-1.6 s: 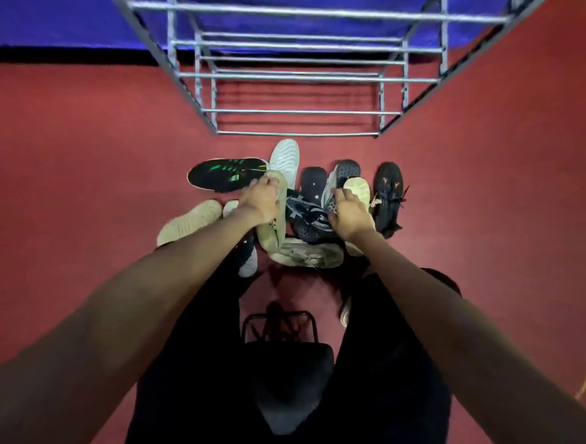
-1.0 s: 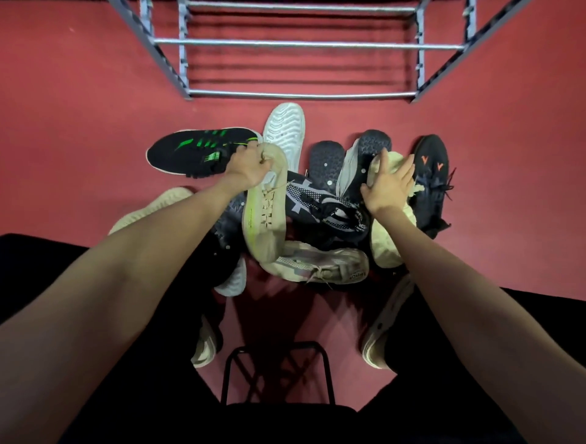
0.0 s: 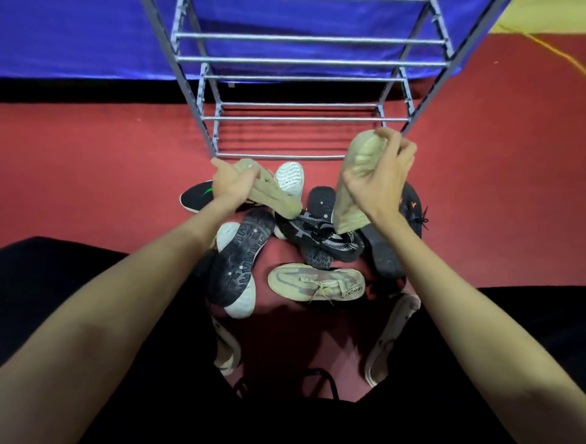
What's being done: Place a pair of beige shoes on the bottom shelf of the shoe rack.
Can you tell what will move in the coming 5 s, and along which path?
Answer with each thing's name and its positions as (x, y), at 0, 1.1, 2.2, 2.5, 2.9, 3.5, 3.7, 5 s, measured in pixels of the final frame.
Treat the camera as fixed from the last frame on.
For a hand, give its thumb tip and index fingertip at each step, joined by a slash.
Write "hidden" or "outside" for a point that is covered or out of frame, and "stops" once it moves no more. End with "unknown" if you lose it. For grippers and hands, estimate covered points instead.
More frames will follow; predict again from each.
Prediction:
beige shoe with lime accent: (270, 189) (278, 239) (248, 217) (243, 212) (257, 210) (307, 213) (307, 222) (273, 130)
beige shoe with lime accent: (178, 243) (178, 243) (170, 252) (172, 253) (179, 216) (255, 208) (252, 214) (238, 130)
cream sneaker with grey and pink pattern: (359, 181) (342, 227) (347, 225) stops
left hand: (257, 171)/(223, 165) (263, 256)/(261, 255) (188, 245)/(177, 233) (206, 245)/(197, 223) (213, 224)/(199, 190) (264, 230)/(245, 208) (263, 242)/(232, 228) (235, 154)/(240, 152)
right hand: (352, 165)/(378, 134) (331, 247)/(364, 245) (264, 232)/(271, 232) (265, 228)/(272, 225) (279, 225)/(284, 223) (320, 224)/(317, 220) (323, 227)/(317, 229) (285, 155)/(290, 147)

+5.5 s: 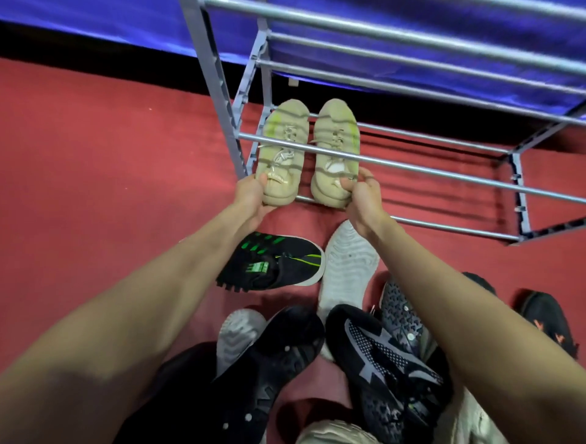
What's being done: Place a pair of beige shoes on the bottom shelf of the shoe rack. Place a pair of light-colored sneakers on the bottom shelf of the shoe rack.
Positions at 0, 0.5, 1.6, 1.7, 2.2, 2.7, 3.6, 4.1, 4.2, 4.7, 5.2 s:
beige shoe with lime accent: (335, 153) (323, 152) stops
cream sneaker with grey and pink pattern: (469, 417) (469, 417) (523, 435) (527, 434) (534, 439) outside outside outside outside (584, 244) (526, 187)
cream sneaker with grey and pink pattern: (337, 434) (337, 434) (337, 434) outside (371, 443) outside (459, 373) (412, 331) (412, 318) (444, 221) (449, 197)
left hand: (266, 178)/(273, 173) (269, 166)/(269, 172) outside/(341, 398) outside/(329, 403) outside/(334, 415) outside outside (438, 400)/(411, 372) (428, 376)/(413, 354) (456, 269)/(444, 254) (445, 240)/(439, 227)
right hand: (340, 187)/(346, 170) (322, 184)/(326, 170) (459, 437)/(526, 400) outside/(519, 414) outside/(509, 438) outside (552, 422)/(496, 414) (472, 441)/(558, 432) (496, 427)/(571, 419) (509, 259)/(534, 255) (489, 207)/(504, 207)

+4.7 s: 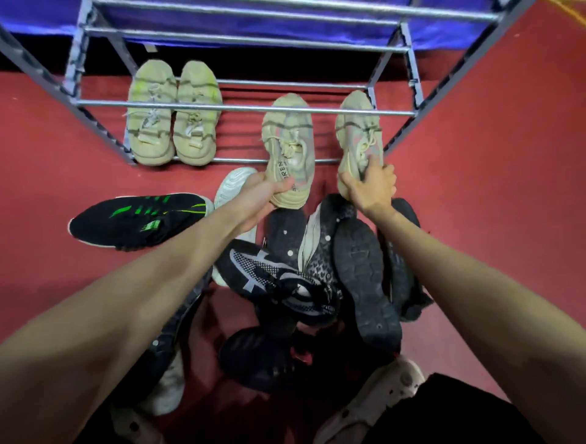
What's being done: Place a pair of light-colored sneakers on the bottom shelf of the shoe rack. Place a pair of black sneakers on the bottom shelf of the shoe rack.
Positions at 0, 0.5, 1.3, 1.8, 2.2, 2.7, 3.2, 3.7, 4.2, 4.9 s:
cream sneaker with grey and pink pattern: (359, 142) (351, 111) (357, 118) stops
cream sneaker with grey and pink pattern: (288, 150) (302, 132) (317, 120) stops
black sneaker with grey mesh pattern: (277, 282) (277, 282) (277, 282) (277, 282) (277, 282) (277, 285) (275, 290) (269, 294) (277, 293) (278, 289)
black sneaker with grey mesh pattern: (366, 284) (366, 284) (366, 284) (366, 284) (366, 284) (360, 278) (395, 285) (343, 291) (366, 266) (383, 270)
left hand: (294, 185)/(294, 178) (300, 168)/(300, 159) (328, 148)/(317, 149) (307, 162)/(303, 164) (236, 237)/(247, 229) (268, 302)/(265, 286) (306, 290)/(308, 278) (308, 250)/(275, 218) (308, 315)/(313, 321) (327, 296)/(325, 301)
right hand: (342, 171)/(365, 165) (340, 135)/(356, 133) (358, 165)/(363, 142) (351, 185)/(361, 155) (303, 254)/(317, 230) (349, 326)/(376, 290) (414, 309)/(389, 289) (393, 327)/(352, 306) (379, 290)/(378, 282) (388, 287)/(388, 280)

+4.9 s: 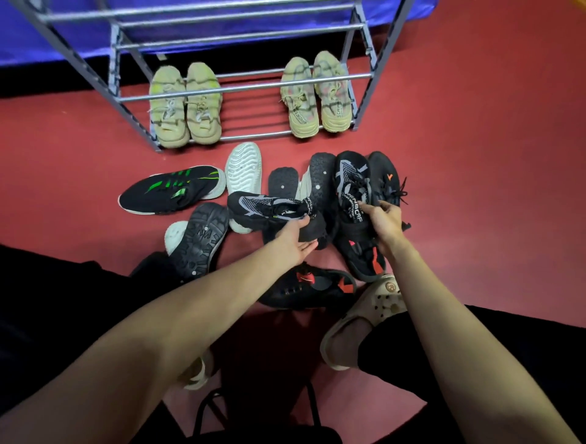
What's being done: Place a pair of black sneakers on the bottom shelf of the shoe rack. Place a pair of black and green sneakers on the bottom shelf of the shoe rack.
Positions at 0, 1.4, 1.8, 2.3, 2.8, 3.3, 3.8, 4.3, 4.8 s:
black sneaker with grey mesh pattern: (277, 214) (131, 76) (124, 48) (127, 54) (131, 58) stops
black sneaker with grey mesh pattern: (354, 194) (206, 68) (186, 53) stops
black sneaker with green stripes: (198, 244) (198, 244) (198, 244) (198, 244) (198, 244) (198, 244) (186, 247) (183, 204) (238, 192)
left hand: (314, 218)/(314, 223) (134, 102)/(132, 97) (131, 76)/(126, 72) (126, 69)/(121, 84) (136, 86)/(137, 105) (180, 171)/(172, 164) (229, 233)/(204, 197) (212, 181)/(200, 144) (216, 233)/(189, 182)
right hand: (358, 204)/(360, 203) (219, 64)/(219, 78) (203, 55)/(208, 63) (200, 51)/(202, 58) (199, 62)/(207, 69) (243, 162)/(247, 150) (263, 247)/(267, 232) (261, 217)/(260, 228) (278, 201)/(289, 189)

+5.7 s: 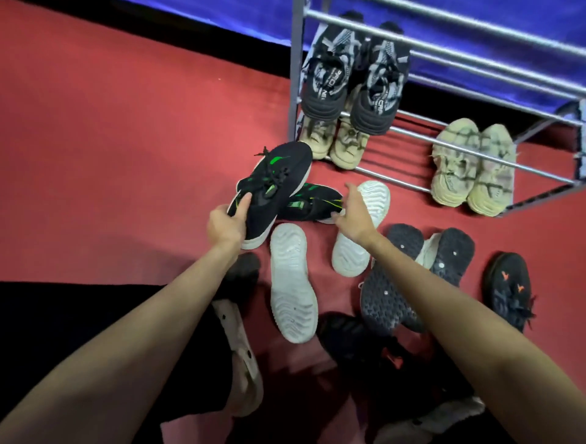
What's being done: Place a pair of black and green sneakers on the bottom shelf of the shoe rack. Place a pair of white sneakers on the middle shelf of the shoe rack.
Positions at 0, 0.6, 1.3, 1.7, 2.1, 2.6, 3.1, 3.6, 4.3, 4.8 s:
black sneaker with green stripes: (272, 192) (260, 190) (361, 244) (482, 219) (509, 150) (508, 122) (525, 122) (531, 120) (520, 129) (520, 129)
black sneaker with green stripes: (302, 202) (295, 199) (452, 280) outside outside outside outside outside (577, 146) (577, 146)
left hand: (247, 194)/(242, 218) (239, 192)/(237, 215) (331, 234)/(319, 266) (437, 202)/(423, 234) (501, 159)/(457, 160) (477, 152)/(478, 154) (495, 154)/(496, 153) (508, 157)/(499, 154) (474, 172)/(473, 163) (356, 243)/(363, 238)
right hand: (334, 214)/(347, 186) (316, 222)/(323, 181) (449, 317)/(493, 294) (536, 296)/outside (572, 205)/outside (562, 152)/outside (549, 152)/outside (554, 183)/(576, 174) (529, 218)/(568, 200) (418, 297)/(432, 287)

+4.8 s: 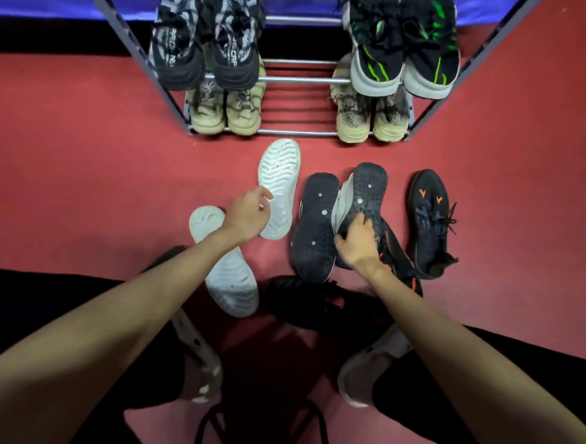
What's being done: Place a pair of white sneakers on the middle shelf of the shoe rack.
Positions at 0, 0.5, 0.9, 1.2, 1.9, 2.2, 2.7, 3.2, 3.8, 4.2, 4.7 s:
white sneaker with dark sole: (315, 227) (315, 224) (332, 215) (333, 219) (292, 201) (296, 206) (286, 187) (278, 188) (272, 192) (269, 191) (270, 181)
white sneaker with dark sole: (361, 209) (361, 209) (361, 209) (361, 209) (360, 210) (361, 209) (367, 180) (337, 224) (324, 211) (324, 206) (359, 187)
left hand: (260, 203)/(270, 197) (283, 242)/(300, 223) (300, 228)/(303, 184) (286, 257)/(289, 209) (269, 238)/(269, 226) (268, 241)/(267, 228) (264, 221)/(262, 211) (255, 223)/(252, 214) (252, 228)/(248, 219) stops
right hand: (339, 237)/(352, 223) (319, 254)/(338, 240) (358, 202)/(341, 195) (378, 208)/(386, 206) (333, 249)/(372, 227) (328, 249)/(371, 223) (395, 174)/(408, 182) (339, 181)/(370, 192) (312, 219)/(326, 203) (298, 253)/(333, 220) (343, 212)/(384, 210)

